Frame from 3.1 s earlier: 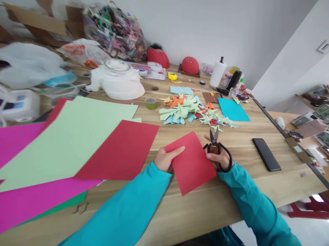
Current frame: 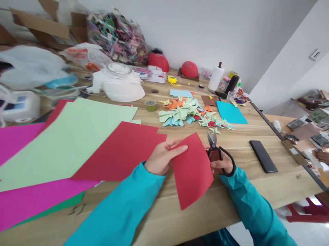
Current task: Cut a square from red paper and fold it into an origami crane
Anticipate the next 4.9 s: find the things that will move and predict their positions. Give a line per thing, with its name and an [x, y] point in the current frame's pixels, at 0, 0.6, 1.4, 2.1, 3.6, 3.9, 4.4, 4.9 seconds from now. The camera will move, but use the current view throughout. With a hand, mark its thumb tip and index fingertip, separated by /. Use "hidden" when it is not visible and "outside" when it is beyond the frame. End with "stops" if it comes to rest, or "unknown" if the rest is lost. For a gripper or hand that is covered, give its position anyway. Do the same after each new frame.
black-handled scissors: [215, 151] [214, 146] [201, 152] [201, 152] [201, 151] [201, 151] [201, 152] [208, 144]
red paper square: [192, 169] [188, 158] [186, 159] [186, 160] [186, 160] [186, 160] [186, 159] [186, 157]
left hand: [188, 147]/[184, 140] [179, 146]/[174, 143] [176, 145]/[173, 142] stops
right hand: [211, 165]/[200, 147] [208, 148]/[207, 141] [198, 159]/[196, 146] [198, 159]/[196, 146] [198, 158]/[195, 147] [198, 158]/[195, 148] [199, 157]/[196, 148] [205, 149]/[205, 140]

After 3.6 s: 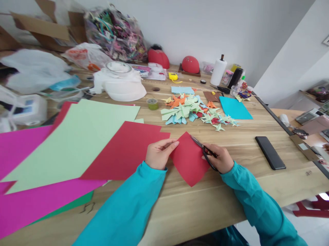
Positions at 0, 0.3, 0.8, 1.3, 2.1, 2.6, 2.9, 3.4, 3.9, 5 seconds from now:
black-handled scissors: [205, 150] [205, 150] [205, 150] [212, 142] [241, 146] [245, 151] stops
red paper square: [190, 159] [190, 159] [190, 157] [191, 156] [189, 151] [190, 153] [195, 144] [186, 140] [189, 143] [192, 149]
left hand: [179, 142]/[176, 140] [179, 143]/[176, 140] [179, 143]/[176, 140] [178, 142]/[175, 139] [177, 140]/[174, 137] [178, 141]/[175, 139] [176, 137]/[175, 135] [179, 141]/[176, 140] [183, 144]/[181, 140] [180, 157]/[181, 158]
right hand: [202, 156]/[199, 145] [202, 156]/[199, 146] [203, 156]/[200, 146] [209, 147]/[209, 138] [244, 151]/[244, 147] [198, 146]/[200, 149] [207, 141]/[204, 144] [215, 141]/[218, 130] [202, 153]/[196, 150] [208, 154]/[207, 154]

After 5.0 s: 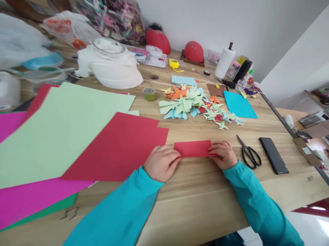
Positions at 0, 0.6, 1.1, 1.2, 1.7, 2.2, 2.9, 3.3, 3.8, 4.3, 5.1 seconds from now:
left hand: [180, 157]/[181, 158] [178, 151]/[175, 144] [200, 175]/[197, 157] [203, 177]/[195, 156] [201, 178]/[194, 156] unknown
right hand: [209, 155]/[208, 155] [210, 148]/[213, 152] [210, 149]/[213, 153] [210, 149]/[213, 153] [211, 150]/[214, 153] [211, 149]/[213, 153] [210, 149]/[216, 150] [210, 149]/[216, 150] [210, 149]/[213, 149] [210, 149]/[210, 149] [210, 149]/[210, 149]

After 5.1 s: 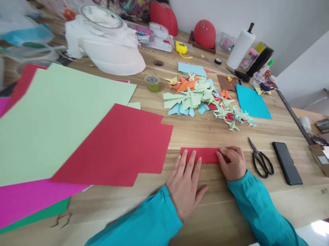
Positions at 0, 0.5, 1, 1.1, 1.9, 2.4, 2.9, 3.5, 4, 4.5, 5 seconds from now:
left hand: [209, 185]/[201, 158] [208, 185]/[200, 158] [209, 185]/[201, 159] [209, 185]/[203, 159] [208, 185]/[203, 160] [208, 186]/[203, 160] [208, 185]/[204, 160] [205, 183]/[203, 160] [196, 186]/[189, 160] [184, 172]/[181, 162] [197, 162]/[202, 158]
right hand: [219, 153]/[218, 152] [214, 157]/[219, 152] [213, 160]/[219, 151] [213, 160]/[219, 151] [214, 160]/[218, 151] [214, 159]/[219, 151] [210, 166]/[215, 156] [205, 169]/[205, 162] [222, 164]/[220, 166] [222, 165]/[219, 164] [209, 164]/[208, 159]

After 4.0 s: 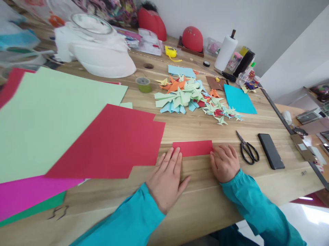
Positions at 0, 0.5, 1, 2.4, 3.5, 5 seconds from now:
red paper square: [193, 148] [193, 148] [196, 150] [187, 157] [194, 147] [192, 147]
left hand: [189, 175]/[182, 153] [176, 163]/[173, 155] [188, 153]/[193, 150] [193, 150]/[188, 147] [193, 153]/[194, 150] [192, 152]/[192, 151]
right hand: [212, 154]/[210, 156] [212, 155]/[209, 155] [200, 155]/[198, 151] [190, 157]/[195, 160] [197, 150]/[193, 152] [195, 150]/[192, 150]

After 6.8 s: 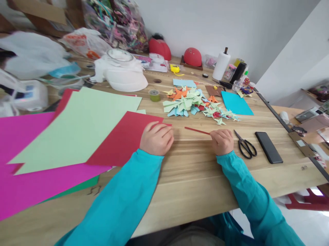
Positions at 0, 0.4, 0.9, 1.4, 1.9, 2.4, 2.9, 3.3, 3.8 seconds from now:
red paper square: [201, 132] [195, 141] [192, 139] [188, 138] [197, 140] [197, 132] [197, 142] [196, 146] [200, 152]
left hand: [175, 135]/[177, 134] [193, 144]/[194, 143] [185, 142]/[190, 141] [180, 139]/[187, 137] [185, 141]/[191, 140] [180, 136]/[180, 129] [194, 140]/[195, 131] [199, 145]/[199, 136] [205, 154]/[207, 142]
right hand: [212, 135]/[207, 136] [200, 143]/[195, 144] [208, 138]/[205, 140] [207, 136]/[204, 139] [202, 140]/[201, 142] [206, 134]/[205, 136] [200, 141]/[199, 146] [200, 139]/[199, 141] [199, 145]/[200, 140]

